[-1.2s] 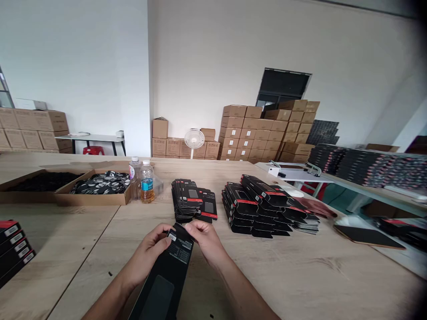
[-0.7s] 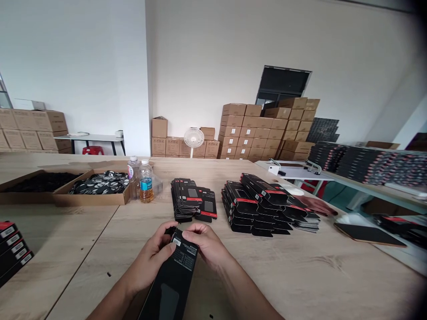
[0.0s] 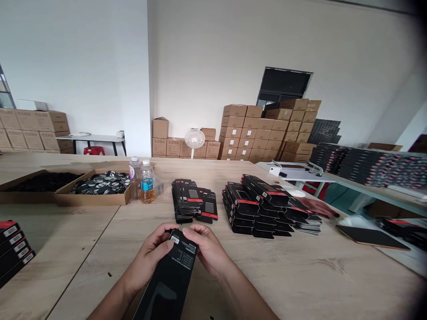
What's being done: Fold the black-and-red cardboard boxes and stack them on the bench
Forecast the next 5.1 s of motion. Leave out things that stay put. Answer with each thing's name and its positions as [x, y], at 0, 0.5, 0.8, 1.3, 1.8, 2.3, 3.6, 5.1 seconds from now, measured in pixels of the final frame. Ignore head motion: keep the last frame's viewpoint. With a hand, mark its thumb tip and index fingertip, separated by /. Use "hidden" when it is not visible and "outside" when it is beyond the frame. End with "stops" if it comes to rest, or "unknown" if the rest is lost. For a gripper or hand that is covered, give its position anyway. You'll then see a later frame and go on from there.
black-and-red cardboard box: [168, 278] [159, 278] [165, 240] [163, 225] [241, 189] stops
black-and-red cardboard box: [208, 204] [208, 204] [208, 204] [208, 204] [208, 204] [206, 203] [161, 204] [168, 209]
left hand: [175, 239]/[180, 227] [163, 228]/[165, 228] [143, 211]/[139, 212] [140, 211]/[139, 209] [150, 216]/[148, 213] [153, 218]/[154, 216] [167, 232]/[165, 225] [175, 231]/[180, 242]
right hand: [184, 227]/[187, 236] [178, 241]/[169, 226] [175, 239]/[185, 208] [179, 253]/[170, 219] [231, 192]/[234, 181] [201, 208]/[212, 208] [181, 235]/[177, 232] [187, 215]/[187, 214]

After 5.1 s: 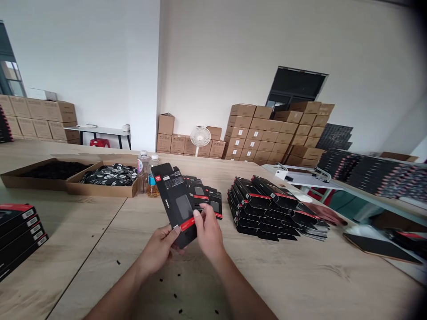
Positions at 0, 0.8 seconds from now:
black-and-red cardboard box: [177, 204] [166, 265]
right hand: [195, 212]/[195, 211] [190, 221]/[188, 217]

